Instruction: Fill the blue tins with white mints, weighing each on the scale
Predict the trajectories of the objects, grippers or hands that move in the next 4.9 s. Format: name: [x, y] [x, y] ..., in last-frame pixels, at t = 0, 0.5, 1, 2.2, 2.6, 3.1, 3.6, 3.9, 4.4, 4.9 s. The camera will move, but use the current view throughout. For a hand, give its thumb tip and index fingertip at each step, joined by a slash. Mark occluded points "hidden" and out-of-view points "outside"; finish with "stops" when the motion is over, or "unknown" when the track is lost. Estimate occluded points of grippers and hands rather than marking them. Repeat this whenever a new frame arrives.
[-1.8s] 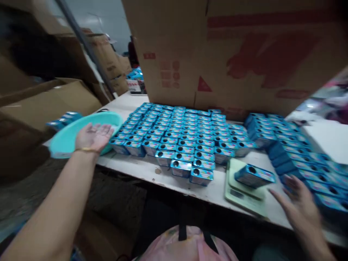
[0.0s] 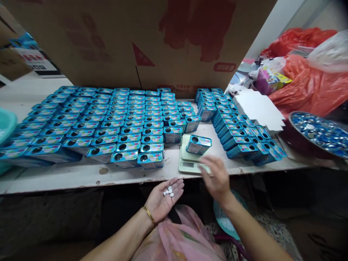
blue tin: [198, 145] [198, 145] [198, 145] [173, 143] stops
blue tin: [241, 150] [241, 150] [241, 150] [241, 150] [239, 151] [243, 157] [209, 142] stops
handful of white mints: [169, 191] [171, 199] [170, 199] hidden [163, 188] [167, 188] [171, 188] [169, 187] [177, 195] hidden
left hand: [164, 183]/[170, 180] [169, 187]/[177, 188] [169, 188]/[175, 189] unknown
right hand: [191, 172]/[190, 162] [170, 208]/[162, 199] [167, 208]/[161, 204] [172, 145]/[166, 136] [226, 146]/[231, 145] [239, 157]/[246, 155] [211, 144]/[205, 136] [215, 147]/[211, 138] [174, 201]/[169, 193] [216, 165]/[212, 162]

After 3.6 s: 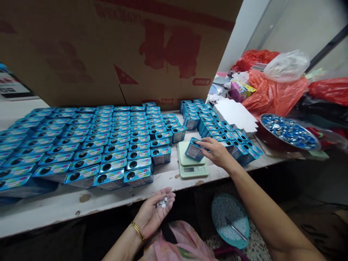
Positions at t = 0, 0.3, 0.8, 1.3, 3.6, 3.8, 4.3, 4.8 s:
handful of white mints: [163, 202] [160, 202] [168, 209] hidden hidden hidden hidden [127, 190]
left hand: [159, 197]/[161, 190] [156, 195]/[160, 190] [165, 195]/[171, 197] [174, 177]/[174, 178] unknown
right hand: [196, 152]/[190, 145] [199, 155]/[195, 147] [167, 216]/[161, 209] [204, 171]/[200, 169] unknown

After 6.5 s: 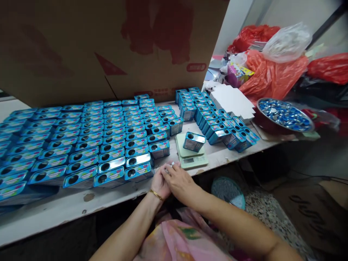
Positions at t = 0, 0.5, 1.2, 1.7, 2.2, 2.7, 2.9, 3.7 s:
handful of white mints: [169, 168] [163, 174] [170, 171] [161, 174] [162, 174] [168, 170] [168, 170] [167, 177]
left hand: [161, 167]/[164, 163] [156, 166]/[161, 161] [160, 166]/[164, 163] [155, 169]/[164, 164] [156, 168]/[162, 164] [157, 166]/[164, 162] [157, 166]/[163, 162] [160, 172]/[161, 169]
right hand: [160, 182]/[154, 173] [158, 175]/[156, 176] [183, 144]/[178, 141] [160, 181]/[156, 177] [159, 176]/[157, 176] [185, 138]/[181, 136] [186, 136]/[183, 135] [170, 185]/[163, 185]

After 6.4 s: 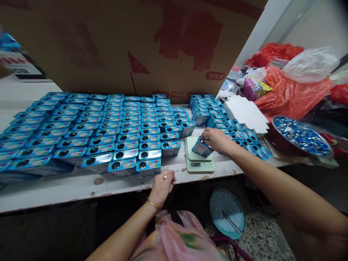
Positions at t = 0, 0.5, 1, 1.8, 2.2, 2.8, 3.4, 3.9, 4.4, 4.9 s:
handful of white mints: [165, 177] [169, 185] [174, 196] [174, 191] [173, 192] [173, 193] [176, 182] [171, 191] [170, 194] [170, 196]
left hand: [166, 173]/[168, 181] [165, 174]/[168, 179] [172, 185]/[179, 186] [170, 182]/[176, 184] [170, 184]/[175, 184] [170, 185]/[175, 184] [172, 174]/[180, 171] [169, 183]/[174, 182] [173, 188]/[176, 192] [167, 186]/[169, 191]
right hand: [199, 141]/[193, 142] [195, 149]/[191, 149] [174, 207]/[167, 198] [202, 148]/[197, 145] [217, 155]/[214, 150] [202, 154]/[206, 141] [195, 163]/[189, 160] [191, 175]/[184, 173] [168, 209]/[164, 205] [198, 149]/[197, 139]

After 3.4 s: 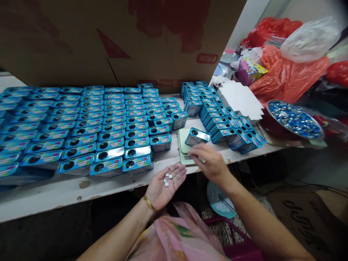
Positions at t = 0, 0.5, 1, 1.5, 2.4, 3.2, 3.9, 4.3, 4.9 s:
blue tin: [197, 138] [197, 138] [197, 138] [193, 138] [162, 150] stops
blue tin: [194, 107] [194, 107] [194, 107] [194, 107] [190, 106] [191, 136] stops
handful of white mints: [167, 179] [163, 189] [163, 191] [162, 193] [155, 188] [161, 189] hidden hidden hidden
left hand: [162, 171]/[171, 167] [160, 180]/[165, 178] [165, 184]/[167, 189] [159, 183]/[161, 187] [152, 177]/[154, 181] [158, 180]/[162, 175] [159, 181]/[166, 183] [164, 181]/[169, 182] [172, 171]/[179, 171]
right hand: [185, 158]/[179, 156] [181, 172]/[174, 171] [159, 208]/[155, 205] [188, 142]/[187, 131] [185, 107]/[183, 108] [177, 162]/[172, 157] [161, 195]/[158, 194] [161, 198]/[160, 197] [172, 183]/[171, 184]

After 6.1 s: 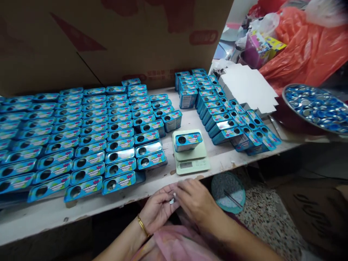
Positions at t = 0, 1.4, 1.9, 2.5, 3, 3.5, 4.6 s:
blue tin: [188, 141] [188, 141] [188, 141] [184, 153] [152, 173] stops
blue tin: [172, 120] [172, 120] [172, 120] [172, 120] [172, 120] [173, 119] [189, 136]
handful of white mints: [173, 199] [170, 208] [174, 213] [157, 210] [154, 197] [153, 197] [157, 195]
left hand: [167, 198]/[172, 185] [166, 204]/[170, 192] [170, 210]/[173, 195] [153, 206]/[156, 195] [150, 192]/[151, 187] [150, 193]/[150, 189] [153, 191]/[155, 187]
right hand: [174, 198]/[169, 192] [177, 218]/[169, 211] [168, 220]/[166, 212] [189, 165]/[181, 152] [165, 163]/[158, 155] [171, 124]/[168, 124] [197, 138]/[195, 121]

